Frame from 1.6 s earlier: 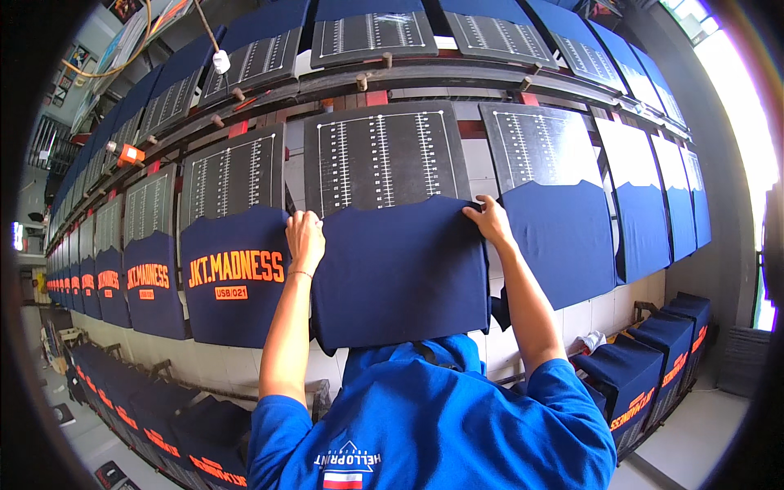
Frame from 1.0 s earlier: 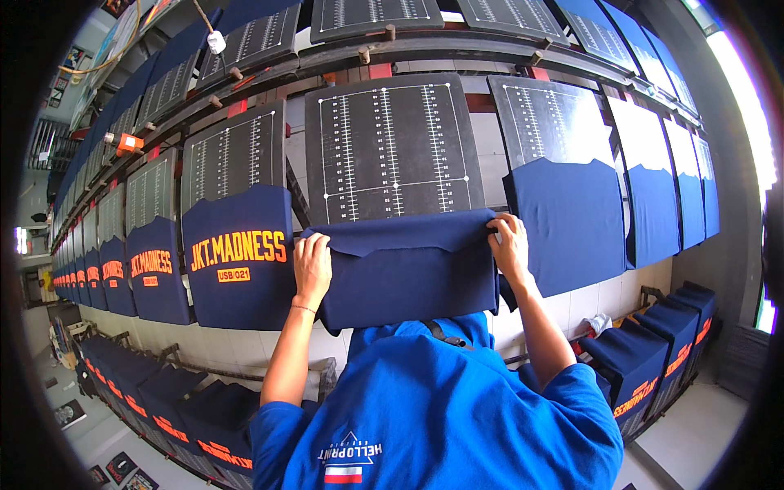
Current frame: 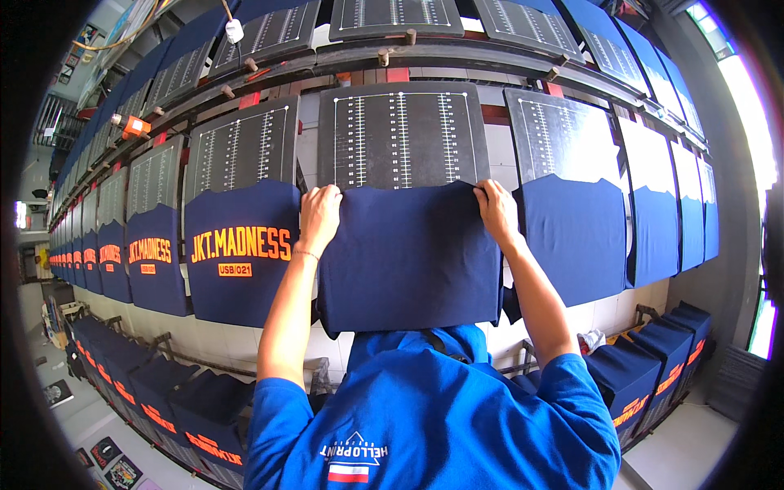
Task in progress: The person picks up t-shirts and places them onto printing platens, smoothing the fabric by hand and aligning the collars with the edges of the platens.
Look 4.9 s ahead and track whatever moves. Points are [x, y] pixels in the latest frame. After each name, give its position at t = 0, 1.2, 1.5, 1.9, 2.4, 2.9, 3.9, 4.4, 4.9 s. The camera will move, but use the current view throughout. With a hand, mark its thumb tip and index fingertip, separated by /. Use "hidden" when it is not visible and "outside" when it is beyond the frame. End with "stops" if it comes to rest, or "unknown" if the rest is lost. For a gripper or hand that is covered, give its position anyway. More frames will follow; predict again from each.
navy t-shirt: [410, 257] [409, 256] [411, 254] [409, 253] [439, 246] [410, 248] [384, 256] stops
navy t-shirt: [241, 254] [241, 254] [241, 254] [241, 254] [241, 254] [241, 254] [258, 254] [199, 274] [191, 276]
left hand: [339, 197]/[335, 197] [326, 304]/[321, 310] [314, 313]/[308, 317] [315, 314]/[308, 314] [364, 280]/[357, 263] [318, 333]/[310, 324] [211, 305]/[237, 306] [192, 335]/[203, 332] [240, 328]/[237, 300]
right hand: [478, 191]/[480, 191] [508, 286]/[491, 290] [509, 303]/[503, 309] [504, 303]/[509, 301] [337, 224]/[350, 186] [417, 201]/[446, 176] [324, 266]/[346, 260] [208, 350]/[212, 338] [158, 331]/[158, 310]

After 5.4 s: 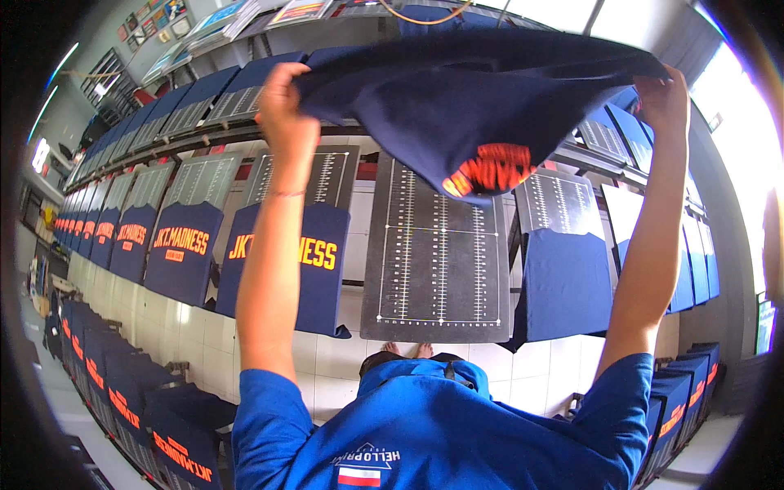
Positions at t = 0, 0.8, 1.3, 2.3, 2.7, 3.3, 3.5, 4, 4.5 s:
navy t-shirt: [472, 110] [434, 264] [429, 284] [436, 296] [439, 295] [436, 281] [435, 283] [427, 281] [427, 281]
left hand: [306, 94]/[306, 81] [345, 313]/[341, 307] [340, 338]/[341, 342] [373, 308]/[371, 303] [402, 250]/[398, 242] [400, 221]/[393, 219] [399, 223]/[393, 219] [349, 244]/[335, 224] [252, 298]/[240, 288]
right hand: [652, 82]/[652, 76] [507, 319]/[511, 315] [503, 345]/[493, 345] [504, 319]/[511, 320] [482, 254]/[486, 247] [480, 227]/[485, 226] [479, 228]/[484, 226] [489, 241]/[513, 226] [464, 240]/[482, 223]

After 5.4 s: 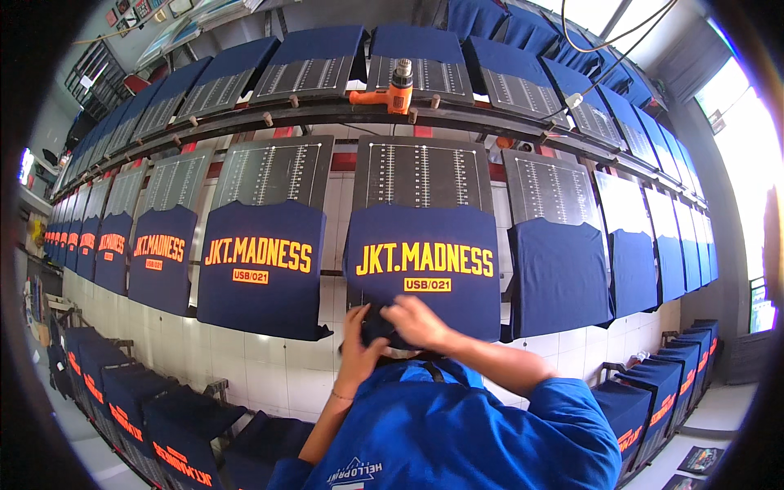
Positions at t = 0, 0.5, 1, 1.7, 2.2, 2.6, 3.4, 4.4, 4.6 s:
navy t-shirt: [424, 272] [452, 141] [449, 261] [418, 278] [421, 286] [427, 285] [422, 276] stops
left hand: [388, 336]/[378, 318] [266, 144]/[271, 123] [329, 394]/[335, 371] [329, 335]/[332, 339] [348, 306]/[345, 299] [380, 228]/[378, 223] [379, 216]/[376, 213] [328, 315]/[324, 321] [327, 311]/[323, 316]
right hand: [391, 328]/[386, 315] [623, 107]/[607, 99] [577, 243]/[557, 243] [508, 356]/[507, 358] [488, 334]/[495, 331] [470, 235]/[475, 229] [467, 218]/[474, 218] [454, 270]/[476, 250] [386, 247]/[408, 220]

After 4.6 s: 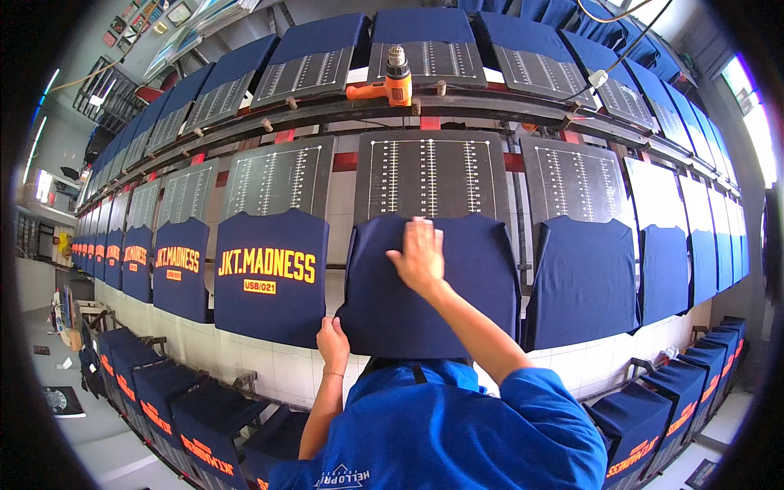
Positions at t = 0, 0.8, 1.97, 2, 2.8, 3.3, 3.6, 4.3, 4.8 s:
navy t-shirt: [426, 288] [397, 287] stops
navy t-shirt: [270, 277] [270, 277] [186, 278] [197, 277] [260, 279] [269, 287] [248, 286] [240, 271] [227, 268]
left hand: [337, 318]/[334, 323] [220, 302]/[233, 301] [166, 324]/[164, 317] [175, 330]/[174, 322] [219, 322]/[221, 324] [226, 328]/[225, 324] [227, 292]/[221, 282] [244, 223]/[240, 223] [253, 238]/[248, 227]
right hand: [394, 253]/[417, 223] [316, 247]/[330, 223] [321, 250]/[317, 243] [329, 261]/[325, 256] [347, 353]/[350, 356] [355, 363]/[364, 366] [332, 312]/[347, 306] [314, 226]/[322, 225] [291, 239]/[297, 224]

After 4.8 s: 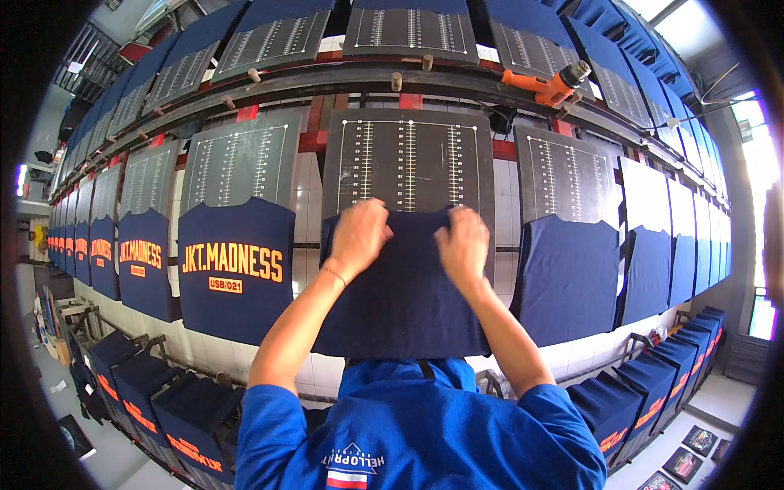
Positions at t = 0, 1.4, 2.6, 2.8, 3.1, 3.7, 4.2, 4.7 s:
navy t-shirt: [234, 269] [237, 273] [81, 209] [94, 266] [201, 234] [257, 250] [259, 261] [264, 281]
left hand: [381, 229]/[376, 215] [192, 289]/[207, 283] [54, 207]/[47, 203] [77, 283]/[69, 280] [147, 298]/[143, 291] [193, 304]/[202, 302] [197, 315]/[200, 315] [194, 323]/[191, 318]
right hand: [447, 233]/[457, 216] [270, 302]/[274, 291] outside [259, 248]/[258, 224] [312, 263]/[309, 259] [320, 332]/[327, 332] [323, 336]/[328, 338] [321, 335]/[334, 335]

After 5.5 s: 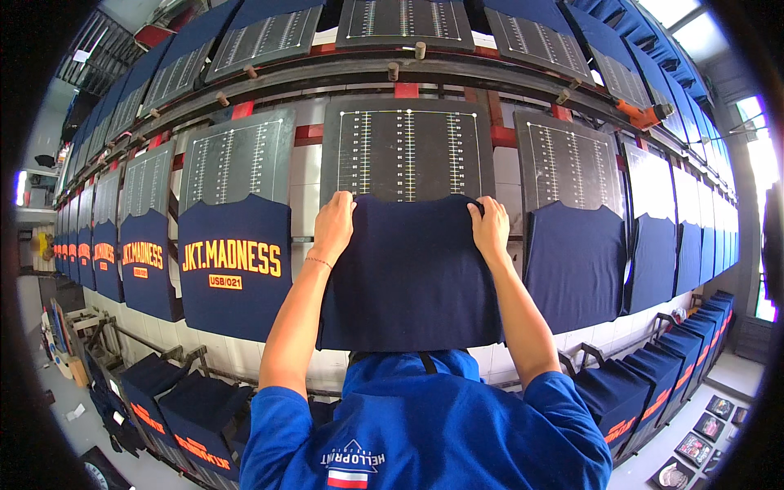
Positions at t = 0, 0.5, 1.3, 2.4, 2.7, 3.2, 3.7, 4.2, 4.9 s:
navy t-shirt: [410, 274] [411, 274] [389, 277] stops
navy t-shirt: [234, 268] [234, 268] [234, 268] [142, 159] [108, 219] [224, 253] [243, 265] [226, 276] [233, 269]
left hand: [354, 203]/[348, 203] [385, 255]/[381, 234] [202, 293]/[189, 285] [108, 212]/[104, 205] [80, 286]/[75, 277] [193, 341]/[188, 319] [196, 330]/[197, 336] [185, 274]/[183, 266] [201, 210]/[199, 209]
right hand: [472, 205]/[479, 203] [452, 239]/[462, 213] [492, 217]/[521, 206] [150, 37]/[159, 39] [194, 123]/[196, 111] [306, 292]/[309, 280] [331, 346]/[329, 338] [294, 292]/[306, 290] [279, 203]/[284, 204]

